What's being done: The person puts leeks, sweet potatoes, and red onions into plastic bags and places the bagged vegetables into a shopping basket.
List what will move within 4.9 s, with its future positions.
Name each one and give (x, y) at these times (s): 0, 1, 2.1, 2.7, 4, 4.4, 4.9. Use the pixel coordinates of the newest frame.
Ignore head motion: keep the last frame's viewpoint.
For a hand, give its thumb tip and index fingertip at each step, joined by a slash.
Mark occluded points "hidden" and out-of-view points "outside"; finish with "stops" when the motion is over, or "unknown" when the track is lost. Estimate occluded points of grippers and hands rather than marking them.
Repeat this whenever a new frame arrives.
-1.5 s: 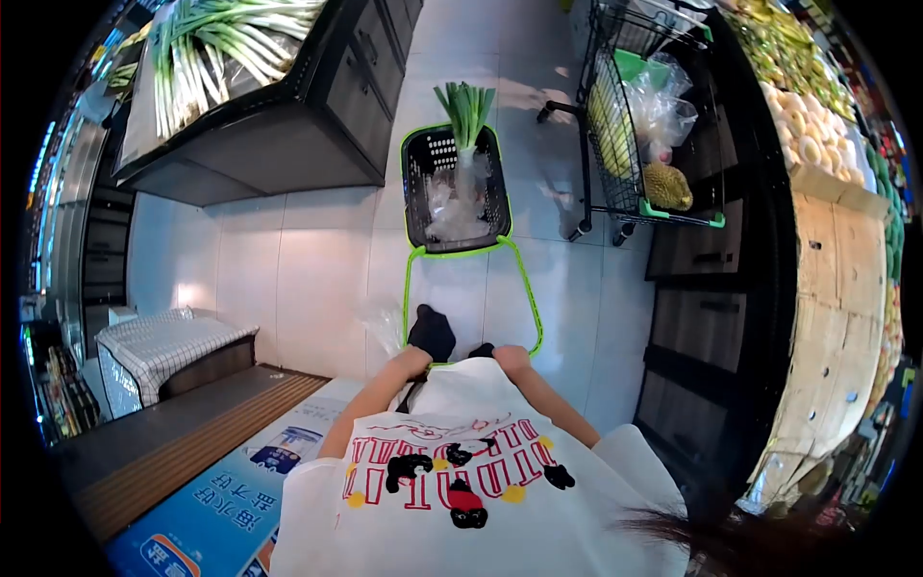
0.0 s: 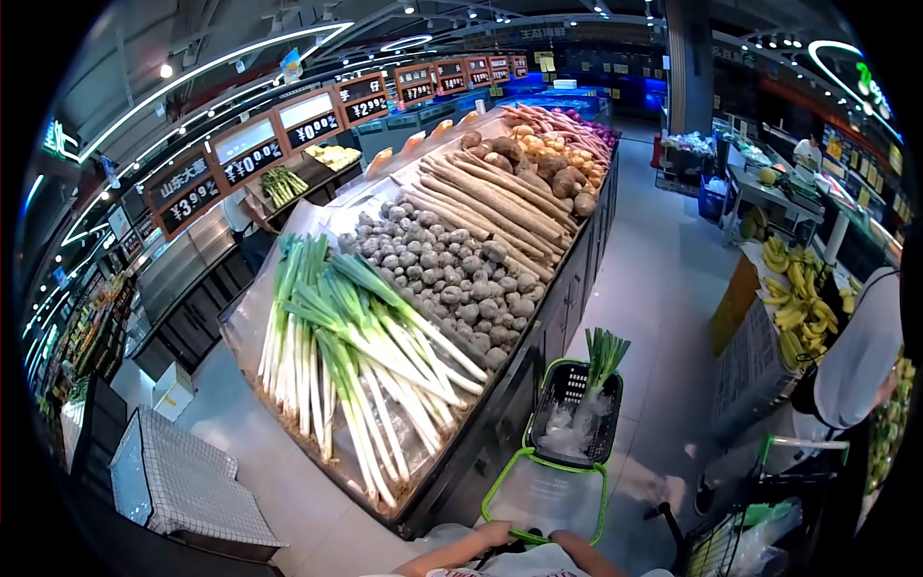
black shopping basket with green handle: (575, 415) (590, 302) (632, 248) (626, 218) (630, 199) (628, 185) (630, 183)
left hand: (515, 539)/(508, 530) (543, 416)/(536, 424) (601, 314)/(598, 319) (590, 287)/(589, 289) (611, 257)/(607, 264) (610, 225)/(609, 230) (615, 242)/(615, 248)
right hand: (545, 546)/(548, 545) (581, 427)/(583, 431) (637, 355)/(637, 358) (618, 292)/(620, 297) (651, 273)/(652, 276) (644, 240)/(643, 242) (642, 237)/(641, 240)

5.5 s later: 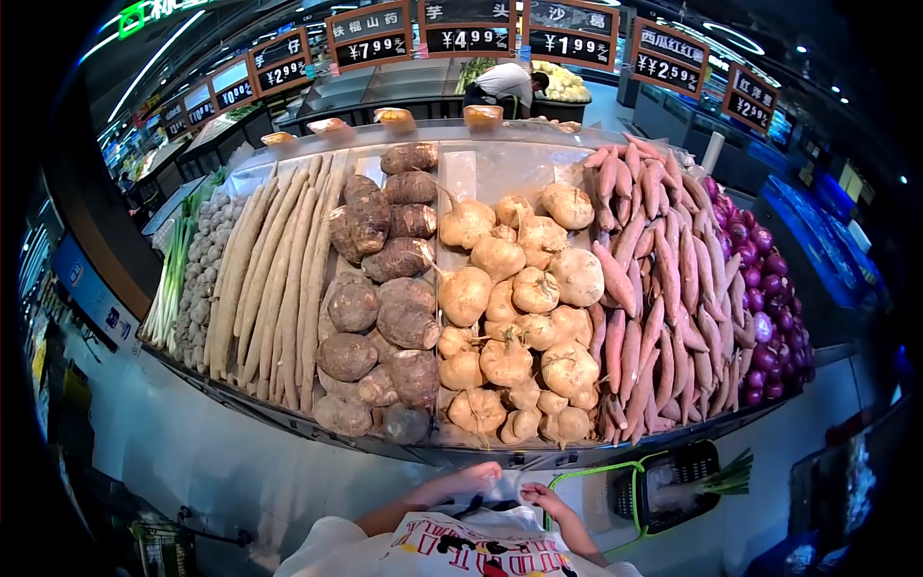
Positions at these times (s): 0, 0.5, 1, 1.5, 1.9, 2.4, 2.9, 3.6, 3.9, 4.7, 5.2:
clear plastic bag: (483, 493) (420, 416) (421, 433) (483, 458) (512, 459) (557, 482) (643, 516) (603, 515) (520, 532) (671, 408) (669, 360)
left hand: (493, 485)/(499, 482) (434, 381)/(426, 350) (378, 383)/(376, 374) (498, 419)/(502, 416) (486, 389)/(493, 382) (492, 392)/(482, 403) (607, 504)/(604, 499) (567, 508)/(563, 510) (527, 507)/(522, 510) (656, 325)/(660, 333) (632, 293)/(644, 288)
right hand: (524, 495)/(523, 486) (441, 424)/(443, 406) (481, 395)/(467, 389) (525, 440)/(540, 424) (599, 460)/(600, 450) (660, 494)/(672, 461) (608, 549)/(620, 546) (574, 547)/(582, 541) (531, 546)/(533, 544) (570, 527)/(576, 524) (601, 517)/(600, 516)

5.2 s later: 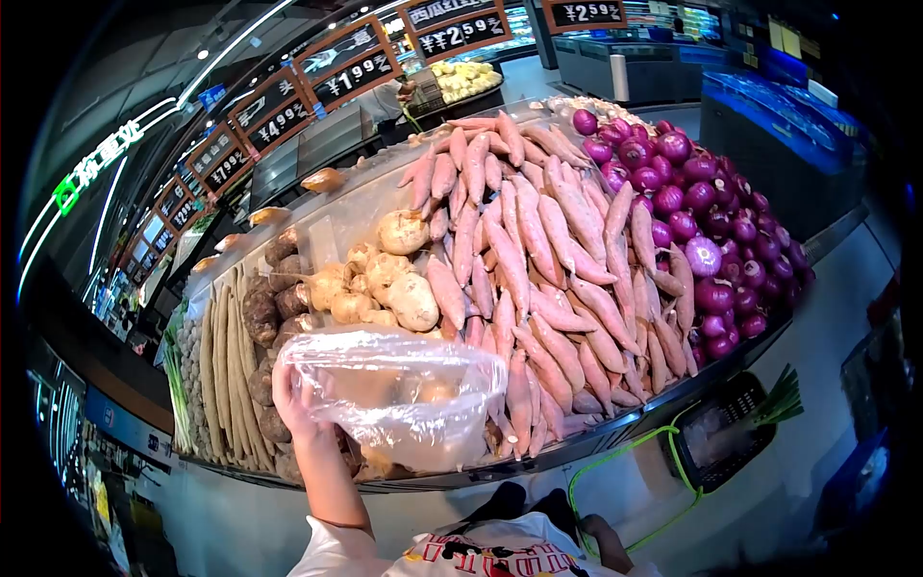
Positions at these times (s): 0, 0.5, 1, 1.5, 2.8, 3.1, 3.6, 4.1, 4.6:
clear plastic bag: (401, 397) (373, 373) (407, 365) (383, 346) (393, 348) (397, 341) (402, 345) (397, 350) (388, 353)
pink sweet potato: (446, 290) (446, 290) (446, 290) (430, 275) (396, 346) (399, 346) (408, 346) (400, 351) (392, 355)
long pink sweet potato: (508, 263) (508, 263) (508, 263) (508, 263) (508, 263) (503, 244) (504, 247) (486, 292) (436, 361)
left hand: (284, 358)/(299, 347) (334, 367)/(308, 348) (388, 311)/(389, 298) (355, 300)/(358, 315) (360, 306)/(366, 309) (366, 305)/(371, 299) (379, 347)/(356, 341) (367, 358)/(377, 361) (341, 347)/(355, 337)
right hand: (576, 519)/(580, 517) (441, 393)/(422, 375) (420, 385)/(413, 380) (436, 296)/(452, 273) (415, 369)/(408, 352) (482, 271)/(491, 243) (494, 265)/(507, 241) (424, 321)/(431, 277) (415, 382)/(407, 354)

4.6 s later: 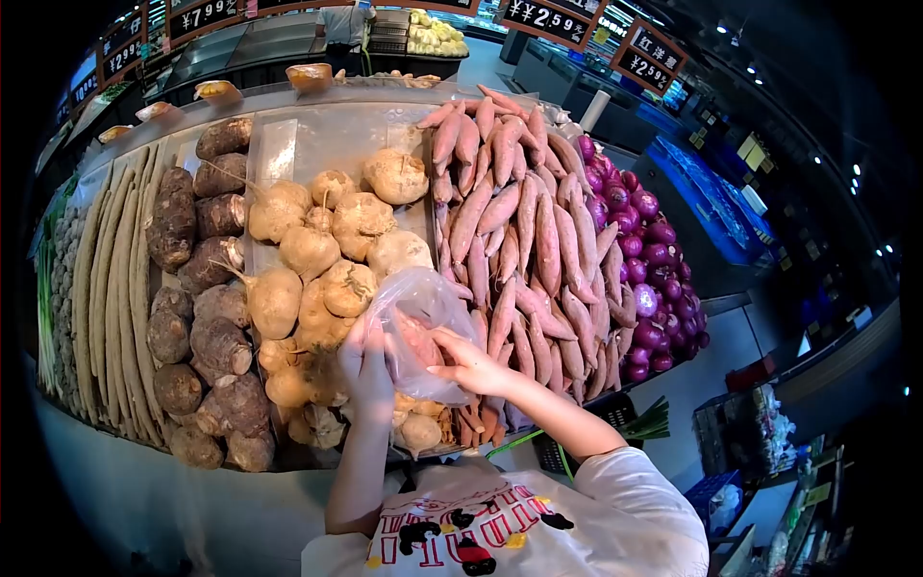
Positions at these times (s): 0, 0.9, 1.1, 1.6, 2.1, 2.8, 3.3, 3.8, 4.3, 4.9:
clear plastic bag: (421, 335) (431, 346) (437, 343) (445, 350) (443, 355) (452, 358) (464, 354) (458, 351) (434, 327) (436, 322)
pink sweet potato: (444, 342) (431, 350) (432, 347) (435, 352) (433, 360) (448, 361) (456, 360) hidden hidden hidden
tapered pink sweet potato: (548, 245) (548, 245) (545, 214) (527, 240) (533, 249) (571, 335) (570, 358) (549, 359) (435, 349) (433, 365)
left hand: (376, 321)/(393, 310) (368, 327)/(372, 317) (378, 326)/(376, 314) (390, 329)/(390, 324) (380, 339)/(386, 335) (396, 347)/(403, 337) (413, 341)/(421, 338) (391, 329)/(417, 342) (372, 289)/(398, 297) (364, 252)/(386, 274)
right hand: (431, 371)/(422, 335) (547, 247)/(553, 244) (540, 231)/(560, 217) (531, 263)/(545, 234) (541, 279)/(557, 245) (597, 333)/(567, 306) (594, 352)/(557, 332) (578, 361)/(549, 333) (445, 371)/(452, 326) (471, 355)/(480, 342)

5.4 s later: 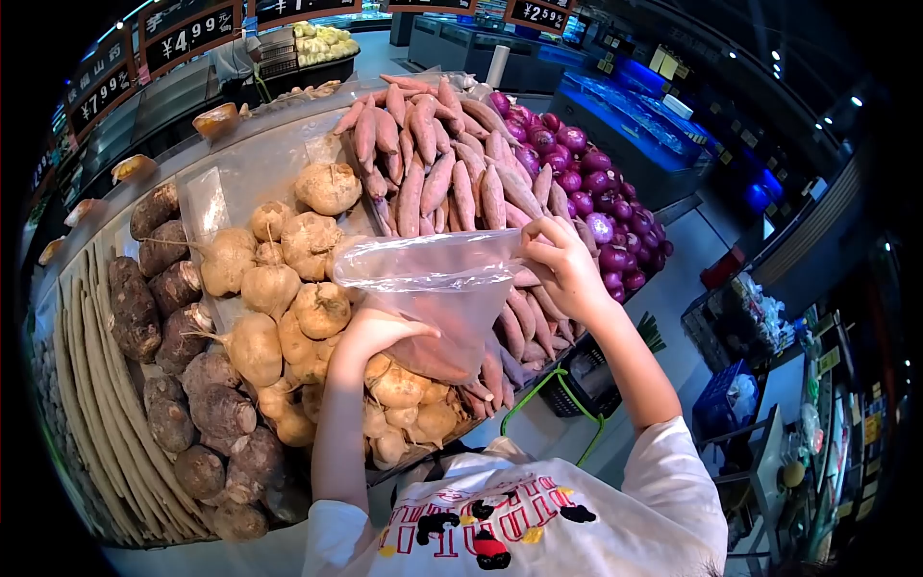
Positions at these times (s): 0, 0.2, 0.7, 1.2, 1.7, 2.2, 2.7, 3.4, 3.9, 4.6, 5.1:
black shopping basket with green handle: (584, 382) (584, 382) (584, 382) (584, 382) (584, 382) (584, 382) (584, 382) (584, 382) (586, 375) (572, 397) (566, 407)
clear plastic bag: (437, 296) (436, 314) (422, 302) (447, 310) (579, 397) (694, 424) (714, 458) (653, 435) (640, 394) (604, 376) (576, 380)
tapered pink sweet potato: (433, 353) (423, 350) (394, 322) (411, 325) (560, 422) (703, 455) (716, 461) hidden hidden hidden hidden
left hand: (437, 332)/(421, 276) (461, 300)/(459, 286) (460, 297)/(465, 287) (429, 386)/(435, 383) (548, 400)/(589, 434) (656, 422)/(670, 442) (679, 404)/(703, 415) (639, 398)/(654, 412) (581, 465)/(568, 464) (572, 490)/(563, 499) (562, 496)/(554, 502)
right hand: (528, 269)/(522, 259) (513, 272)/(514, 251) (411, 332)/(420, 299) (454, 280)/(452, 271) (684, 361)/(659, 389) (732, 417)/(726, 412) (746, 436)/(742, 431) (686, 404)/(684, 400) (662, 373)/(657, 372) (621, 362)/(621, 366) (578, 378)/(584, 368)

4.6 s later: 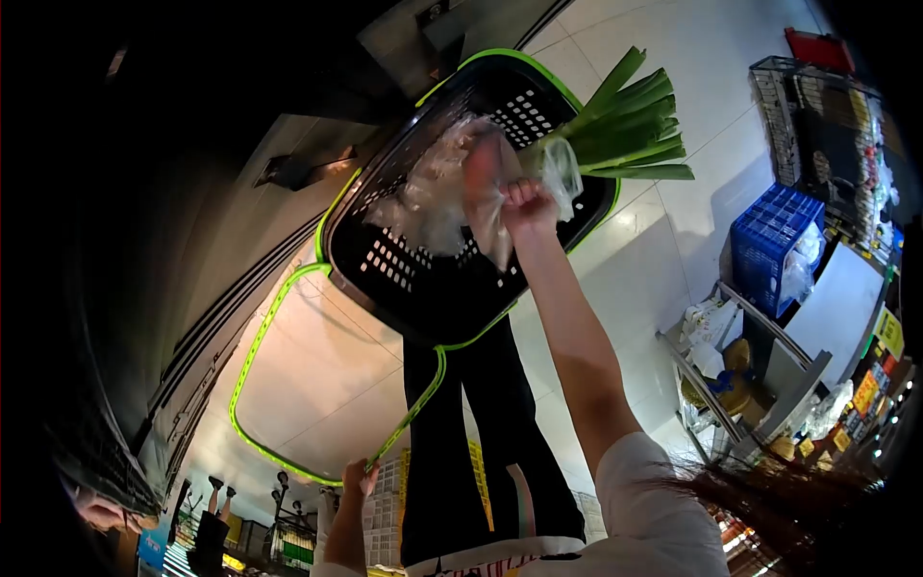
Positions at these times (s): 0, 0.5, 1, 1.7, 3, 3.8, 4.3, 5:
black shopping basket with green handle: (469, 195) (454, 215) (454, 214) (455, 209) (455, 209) (455, 209) (451, 213) (446, 247)
clear plastic bag: (505, 190) (474, 160) (458, 163) stops
crumpled clear plastic bag: (418, 216) (418, 216) (401, 233) (425, 518) outside hidden hidden hidden
left hand: (378, 461)/(369, 466) (362, 467)/(356, 468) (369, 466)/(358, 469) (368, 452)/(325, 407) (309, 576)/(324, 572) (277, 471)/(261, 456) (305, 433)/(301, 423) (341, 503)/(340, 489)
right hand: (536, 182)/(537, 194) (456, 176)/(472, 149) (400, 266)/(393, 261) (525, 486)/(503, 472) (528, 528)/(550, 508) (554, 509)/(560, 505) unknown

